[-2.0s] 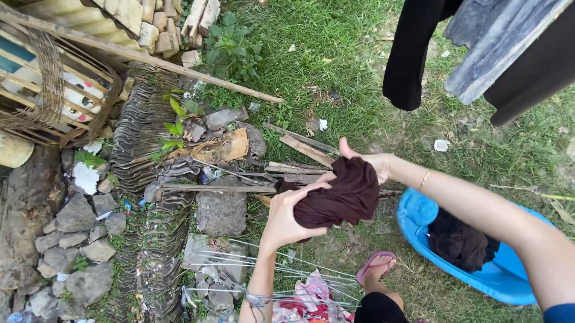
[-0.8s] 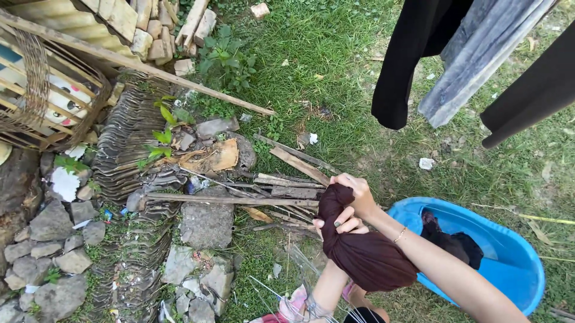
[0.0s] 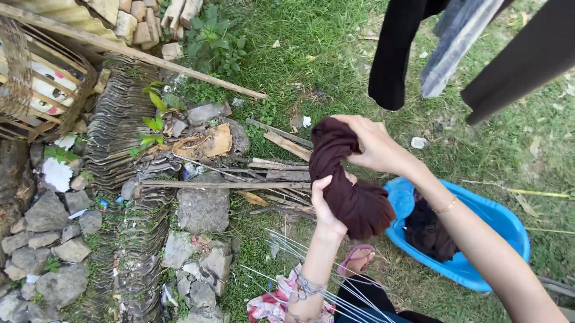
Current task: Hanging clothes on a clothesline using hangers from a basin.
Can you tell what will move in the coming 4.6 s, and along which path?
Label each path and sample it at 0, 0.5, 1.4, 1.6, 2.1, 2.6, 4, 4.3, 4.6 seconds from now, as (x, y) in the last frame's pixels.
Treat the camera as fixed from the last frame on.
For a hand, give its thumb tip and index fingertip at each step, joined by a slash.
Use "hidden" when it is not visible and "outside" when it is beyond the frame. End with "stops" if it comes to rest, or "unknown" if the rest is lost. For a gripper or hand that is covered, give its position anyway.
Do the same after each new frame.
dark maroon cloth: (346, 184) (355, 155) (391, 124) (390, 124) (389, 127) (357, 134) (364, 136) (355, 135) (390, 153)
single wire hanger: hidden hidden hidden hidden (396, 226) (445, 227) (485, 214) (506, 189) (444, 197)
bunch of wire hangers: (314, 283) (320, 274) (331, 248) (330, 247) (337, 255) (326, 263) (332, 275) (318, 267) (313, 260)
left hand: (328, 177)/(341, 172) (349, 146)/(353, 137) (394, 115)/(389, 106) (393, 113)/(373, 109) (406, 123)/(393, 111) (369, 126)/(355, 114) (350, 119)/(364, 108) (361, 142)/(366, 129) (391, 163)/(393, 153)
right hand: (349, 161)/(334, 123) (371, 199)/(388, 164) (353, 242)/(346, 226) (354, 235)/(350, 222) (369, 219)/(368, 213) (435, 199)/(433, 198) (433, 198)/(441, 202) (440, 151)/(437, 145) (420, 141)/(423, 126)

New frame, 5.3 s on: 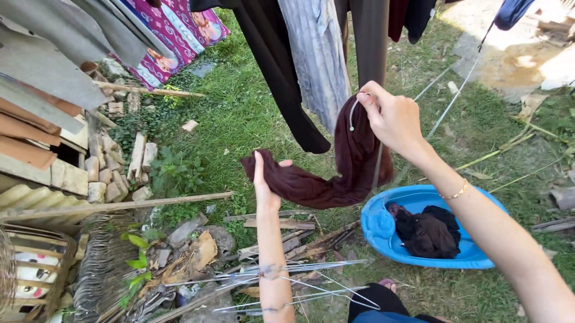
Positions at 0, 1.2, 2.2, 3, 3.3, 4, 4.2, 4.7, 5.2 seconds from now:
dark maroon cloth: (337, 187) (318, 143) (318, 148) (320, 165) (331, 166) (323, 170) (326, 175) (317, 172) (300, 172)
single wire hanger: (409, 121) (367, 150) (383, 124) (313, 147) (319, 147) (329, 152) (329, 151) (333, 162) (345, 156)
bunch of wire hangers: (274, 280) (289, 251) (290, 256) (300, 259) (289, 259) (297, 277) (297, 278) (291, 279) (280, 275)
left hand: (255, 155)/(273, 155) (307, 105)/(299, 95) (295, 117)/(295, 108) (297, 136)/(313, 125) (299, 142)/(300, 126) (276, 150)/(285, 140) (308, 160)/(265, 140) (295, 153)/(290, 151) (284, 148)/(277, 138)
right hand: (363, 92)/(365, 92) (309, 155)/(320, 119) (424, 57)/(388, 73) (355, 108)/(342, 112) (359, 113)/(342, 117) (332, 110)/(332, 109) (318, 114)/(319, 114) (333, 115)/(334, 118) (352, 101)/(342, 113)

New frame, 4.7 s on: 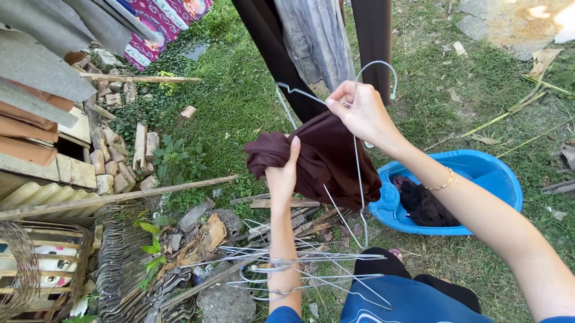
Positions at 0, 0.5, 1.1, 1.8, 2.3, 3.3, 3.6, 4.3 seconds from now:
dark maroon cloth: (319, 160) (301, 160) (315, 171) (315, 158) (309, 162) (356, 132) (343, 153) (323, 159)
single wire hanger: (334, 148) (348, 142) (357, 119) (347, 145) (322, 152) (322, 104) (322, 120) (324, 153)
bunch of wire hangers: (296, 265) (283, 261) (272, 265) (273, 254) (273, 260) (288, 263) (304, 263) (300, 270)
left hand: (296, 142)/(292, 139) (283, 137)/(277, 128) (302, 154)/(301, 144) (306, 138)/(298, 152) (284, 134)/(286, 131) (338, 155)/(328, 129) (325, 156)/(319, 138) (274, 145)/(299, 131)
right hand: (331, 101)/(334, 104) (352, 85)/(343, 98) (357, 49)/(348, 64) (350, 96)/(336, 111) (346, 109)/(332, 128) (365, 37)/(355, 68) (363, 55)/(352, 91) (366, 97)/(352, 119)

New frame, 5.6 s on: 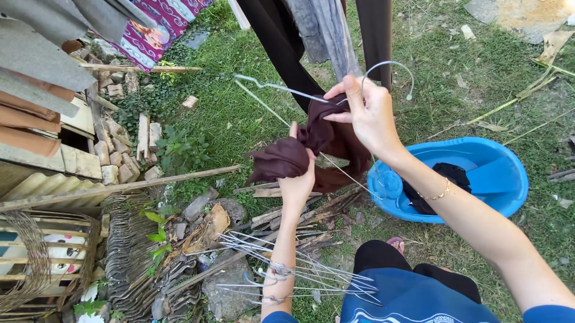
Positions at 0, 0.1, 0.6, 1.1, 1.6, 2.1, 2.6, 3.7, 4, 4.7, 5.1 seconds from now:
dark maroon cloth: (319, 144) (319, 146) (316, 161) (279, 163) (275, 178) (321, 172) (335, 167) (317, 158) (307, 136) (307, 168) (296, 162)
single wire hanger: (328, 121) (326, 128) (330, 148) (350, 151) (398, 120) (347, 148) (386, 145) (276, 66) (243, 64) (265, 107) (230, 88)
bunch of wire hangers: (295, 271) (295, 269) (293, 264) (281, 263) (257, 289) (313, 276) (306, 262) (287, 276) (262, 247) (277, 256) (270, 258)
left hand: (312, 152)/(296, 128) (315, 153)/(308, 131) (305, 144)/(297, 136) (240, 147)/(231, 131) (159, 200)/(166, 183) (332, 167)/(310, 150) (324, 156)/(319, 145) (295, 151)/(294, 160) (299, 90)/(276, 76) (298, 117)/(286, 116) (276, 118)/(261, 120)
right hand: (350, 77)/(333, 97) (341, 85)/(326, 101) (340, 107)/(327, 123) (353, 119)/(350, 124) (374, 83)/(376, 86) (296, 112)/(300, 113) (375, 105)/(373, 105) (231, 41)/(237, 33) (233, 40)/(235, 36) (317, 130)/(315, 103) (317, 88)/(328, 78)

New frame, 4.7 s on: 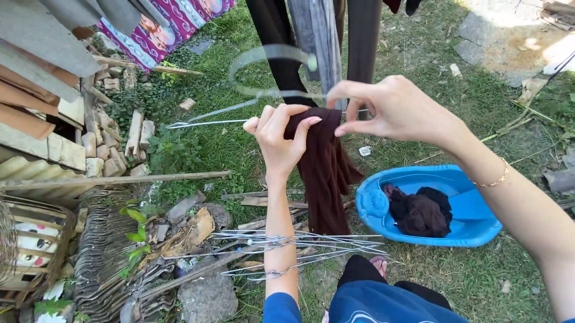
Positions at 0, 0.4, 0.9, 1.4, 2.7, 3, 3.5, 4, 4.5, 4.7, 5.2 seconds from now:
dark maroon cloth: (323, 166) (313, 159) (334, 147) (347, 158) (267, 145) (249, 131) (226, 88) (214, 69) (172, 63) (158, 50) (126, 9)
single wire hanger: (287, 103) (257, 81) (273, 76) (295, 115) (250, 99) (224, 66) outside outside outside outside outside
bunch of wire hangers: (287, 249) (281, 251) (282, 253) (283, 303) hidden (232, 242) (217, 213) (201, 190) (184, 144) (161, 123) (123, 90)
left hand: (318, 116)/(306, 114) (297, 114)/(283, 115) (289, 123)/(276, 115) (274, 138)/(297, 140) unknown
right hand: (338, 129)/(338, 103) (340, 89)/(352, 80) (368, 31)/(371, 37) (306, 43)/(312, 41) (270, 100)/(267, 110) (262, 77)/(258, 92) (193, 27)/(193, 41) outside outside outside outside

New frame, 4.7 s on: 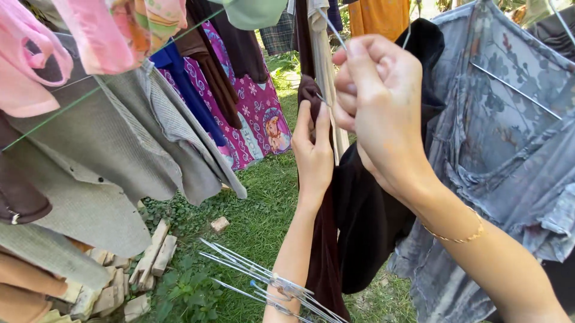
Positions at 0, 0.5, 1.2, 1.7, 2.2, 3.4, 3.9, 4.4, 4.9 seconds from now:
dark maroon cloth: (323, 211) (286, 143) (343, 152) (356, 169) (347, 154) (330, 149) (359, 158) (356, 158) (348, 151)
single wire hanger: (325, 54) (287, 66) (337, 58) (350, 57) (328, 57) (343, 73) (360, 60) (367, 54) (361, 53)
bunch of wire hangers: (274, 283) (245, 228) (284, 259) (290, 255) (271, 233) (280, 221) (281, 218) (281, 218) (283, 211)
left hand: (323, 111)/(313, 100) (301, 108)/(306, 114) (321, 100)/(328, 106) (321, 85)/(318, 86) (276, 50)/(277, 60) (317, 83)/(327, 90) (315, 78)/(323, 85) (323, 85)/(327, 89) (323, 88)/(325, 81)
right hand: (356, 41)/(345, 62) (306, 78)/(297, 78) (354, 89)/(361, 105) (390, 101)/(400, 91) (382, 96)/(380, 84) (327, 126)/(327, 99) (333, 97)/(339, 87) (349, 100)/(356, 97) (350, 98)/(358, 94)

